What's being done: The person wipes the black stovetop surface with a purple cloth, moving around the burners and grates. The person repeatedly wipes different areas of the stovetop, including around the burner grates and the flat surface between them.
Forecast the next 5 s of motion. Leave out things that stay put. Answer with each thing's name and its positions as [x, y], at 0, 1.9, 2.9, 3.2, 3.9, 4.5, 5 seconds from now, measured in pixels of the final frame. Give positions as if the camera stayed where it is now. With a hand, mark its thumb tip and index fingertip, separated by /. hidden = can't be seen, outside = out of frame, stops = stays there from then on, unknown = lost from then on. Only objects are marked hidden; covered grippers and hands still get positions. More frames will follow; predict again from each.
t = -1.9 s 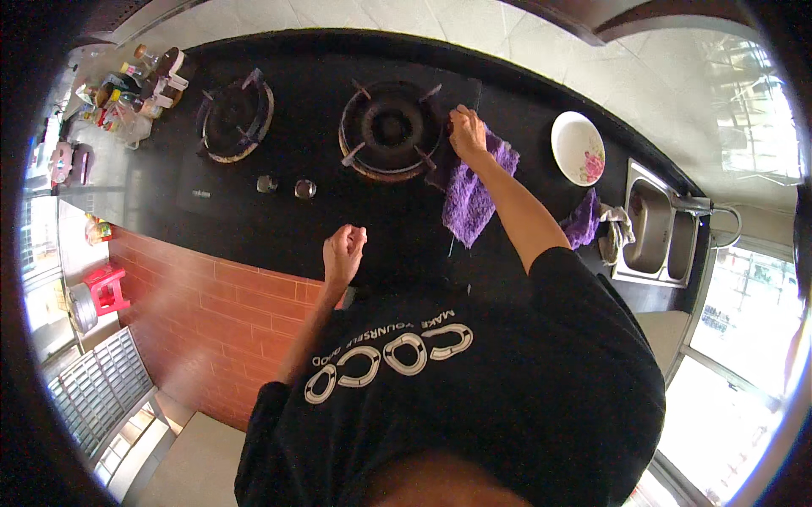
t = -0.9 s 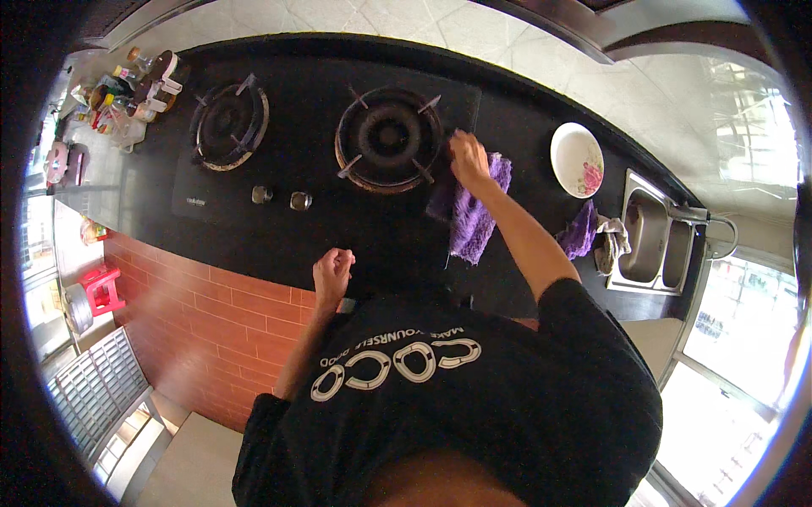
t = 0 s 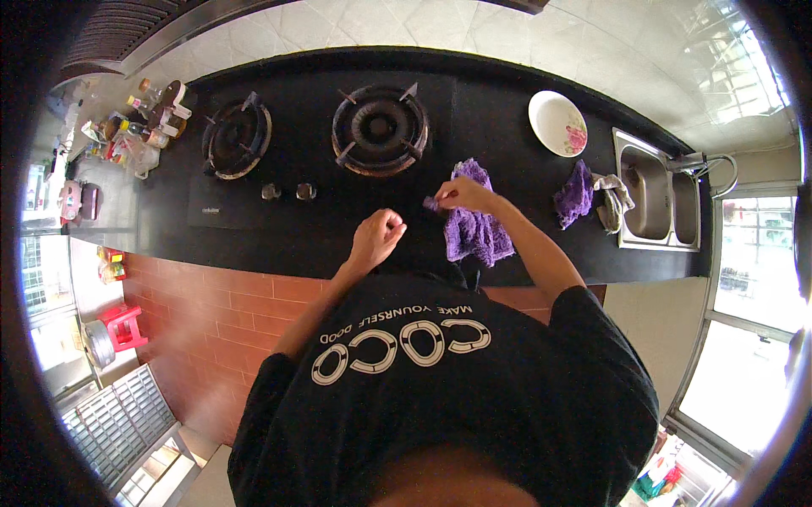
purple cleaning cloth: [472, 222] [469, 161] [472, 184] [465, 155] [465, 169] stops
left hand: [405, 227]/[398, 217] [436, 205]/[432, 206] [350, 208]/[342, 207] [356, 206]/[348, 205] [455, 206]/[446, 183] [469, 187]/[452, 151] [469, 181]/[451, 154]
right hand: [444, 202]/[438, 199] [433, 149]/[433, 143] [441, 171]/[441, 164] [445, 126]/[443, 114] [443, 176]/[438, 158] [446, 158]/[437, 138] [450, 158]/[438, 143]

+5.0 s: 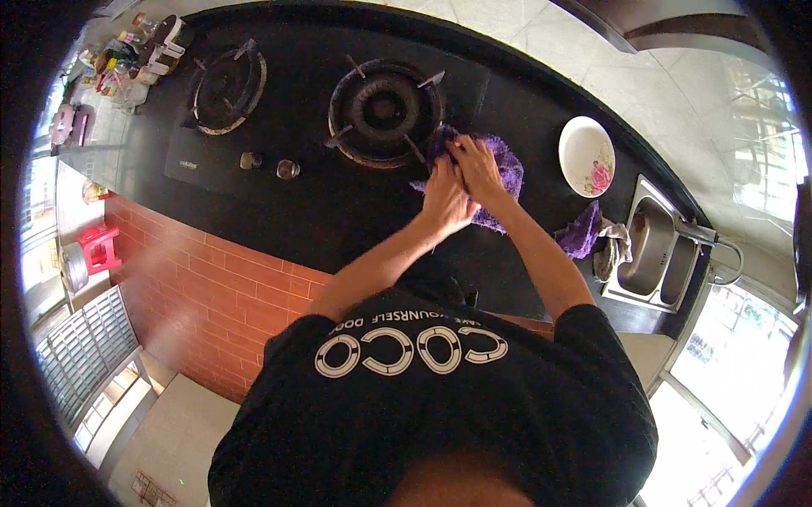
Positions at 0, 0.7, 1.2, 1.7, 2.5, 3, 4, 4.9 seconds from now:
purple cleaning cloth: [475, 176] [481, 174] [481, 142] [485, 149] [488, 131] [489, 134] [456, 205] [400, 227]
left hand: [472, 194]/[462, 159] [482, 194]/[463, 154] [495, 146]/[474, 103] [493, 176]/[470, 138] [489, 136]/[468, 97] [494, 151]/[465, 117] [409, 235]/[407, 213] [341, 226]/[342, 213]
right hand: [459, 161]/[450, 141] [460, 158]/[452, 138] [462, 106]/[453, 90] [463, 143]/[454, 127] [455, 100]/[444, 83] [459, 116]/[446, 98] [407, 214]/[397, 194] [355, 215]/[358, 197]

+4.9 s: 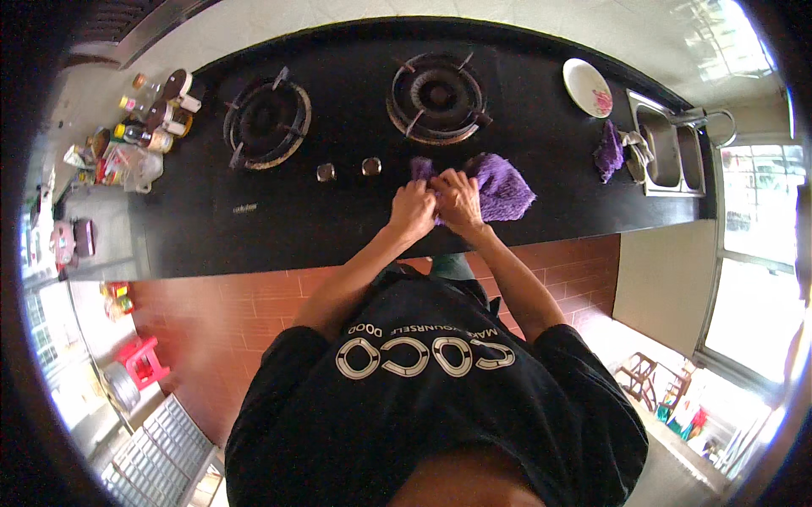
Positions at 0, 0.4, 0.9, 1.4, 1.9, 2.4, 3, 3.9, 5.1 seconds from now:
purple cleaning cloth: [485, 188] [465, 196] [467, 194] [467, 195] [470, 194] [484, 192] [482, 192] [365, 72] [361, 91]
black burner grate: [436, 98] [436, 98] [435, 95] [424, 64] [520, 63] [578, 113] [578, 147] stops
left hand: [431, 209]/[427, 197] [399, 162]/[398, 167] [394, 182]/[394, 188] [397, 184]/[397, 188] [415, 183]/[409, 185] [450, 206]/[453, 177] [459, 194]/[451, 182] [360, 48]/[355, 37] [390, 113]/[393, 100]
right hand: [441, 195]/[438, 177] [489, 130]/[498, 118] [483, 113]/[487, 108] [473, 45]/[476, 44] [561, 62]/[562, 68] [614, 121]/[612, 123] [598, 186]/[597, 186] [464, 218]/[458, 207] [489, 269]/[488, 269]

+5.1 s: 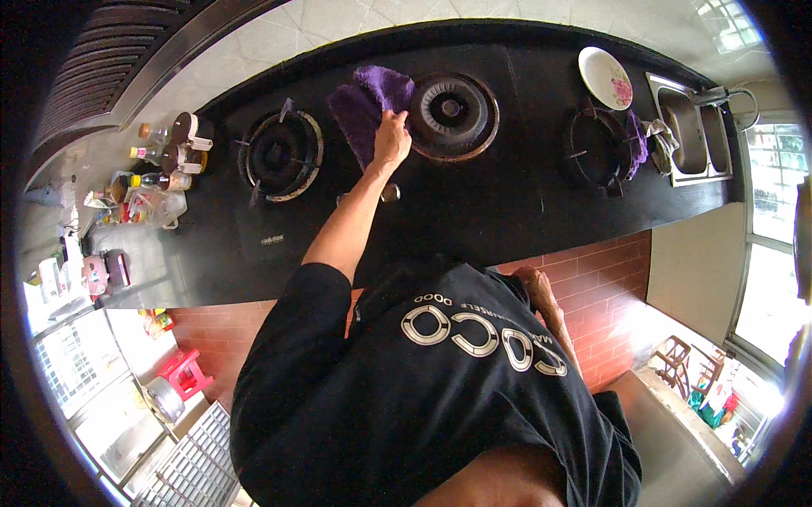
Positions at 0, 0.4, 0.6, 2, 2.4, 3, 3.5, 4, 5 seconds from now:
purple cleaning cloth: [370, 109] [381, 138] [386, 141] [453, 192] [468, 198] [495, 204] [488, 182] [509, 162] [498, 131]
left hand: [403, 128]/[405, 114] [424, 152]/[426, 143] [412, 152]/[419, 140] [466, 183]/[452, 176] [482, 190]/[454, 172] [464, 207]/[454, 193] [439, 185]/[426, 168] [475, 204]/[473, 187] [436, 151]/[424, 142]
right hand: [516, 276]/[515, 276] [508, 264]/[506, 262] [514, 256]/[512, 256] [511, 249]/[504, 244] [510, 227]/[510, 213] [519, 182]/[522, 172] [530, 172]/[544, 156] [515, 146]/[522, 133] [499, 151]/[495, 143]

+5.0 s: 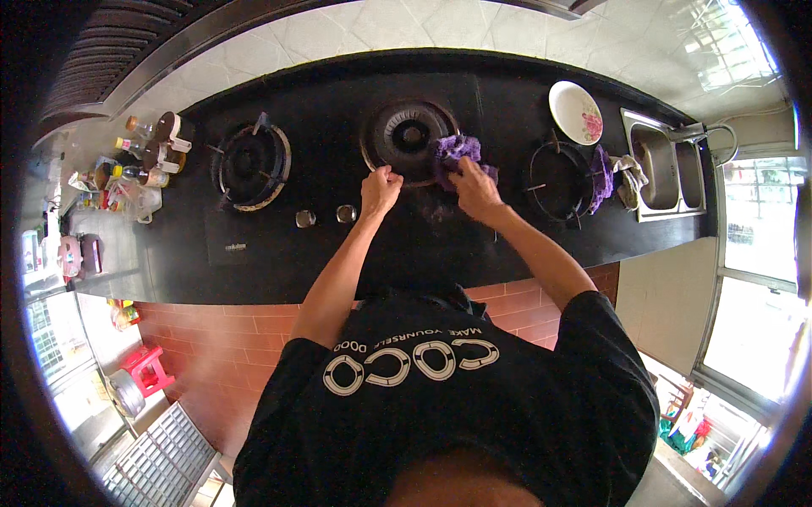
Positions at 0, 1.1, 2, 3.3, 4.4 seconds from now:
purple cleaning cloth: [459, 161] [469, 213] [494, 180] [436, 111] [473, 204]
left hand: [398, 176]/[387, 167] [390, 185]/[392, 182] [382, 207]/[383, 206] [379, 214]/[379, 210] [455, 204]/[452, 186]
right hand: [458, 180]/[455, 173] [478, 197]/[464, 188] [494, 155]/[487, 147] [453, 113]/[443, 105] [493, 203]/[487, 181]

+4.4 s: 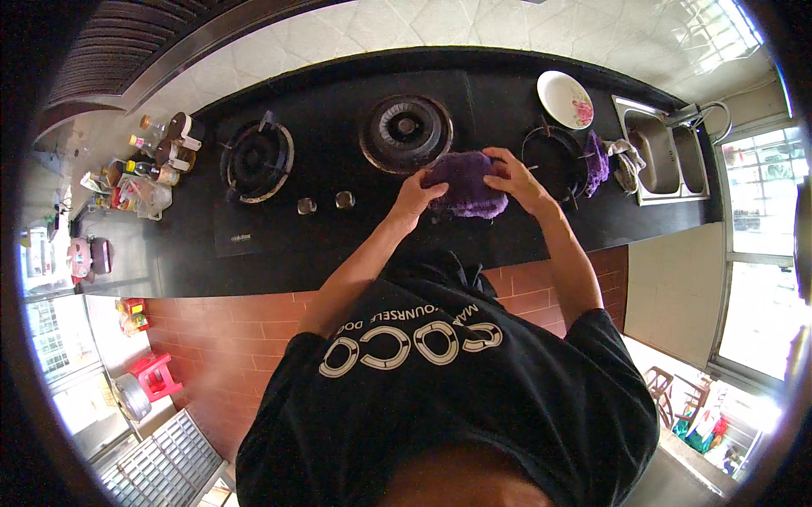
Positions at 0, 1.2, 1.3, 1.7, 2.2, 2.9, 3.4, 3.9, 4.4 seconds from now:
purple cleaning cloth: [466, 184] [464, 102] [468, 104] [476, 133] [472, 116] [460, 176] [468, 164] [453, 177] [421, 176]
left hand: [448, 185]/[446, 170] [384, 222]/[387, 223] [380, 224]/[386, 225] [378, 220]/[386, 223] [379, 216]/[386, 219] [378, 218]/[386, 222] [364, 221]/[371, 223] [370, 209]/[378, 211] [380, 225]/[387, 228]
right hand: [483, 179]/[477, 161] [437, 116]/[425, 103] [444, 125]/[434, 110] [455, 169]/[444, 153] [440, 113]/[434, 106] [421, 184]/[418, 175] [446, 158]/[446, 153] [415, 174]/[410, 166] [385, 168]/[385, 161]

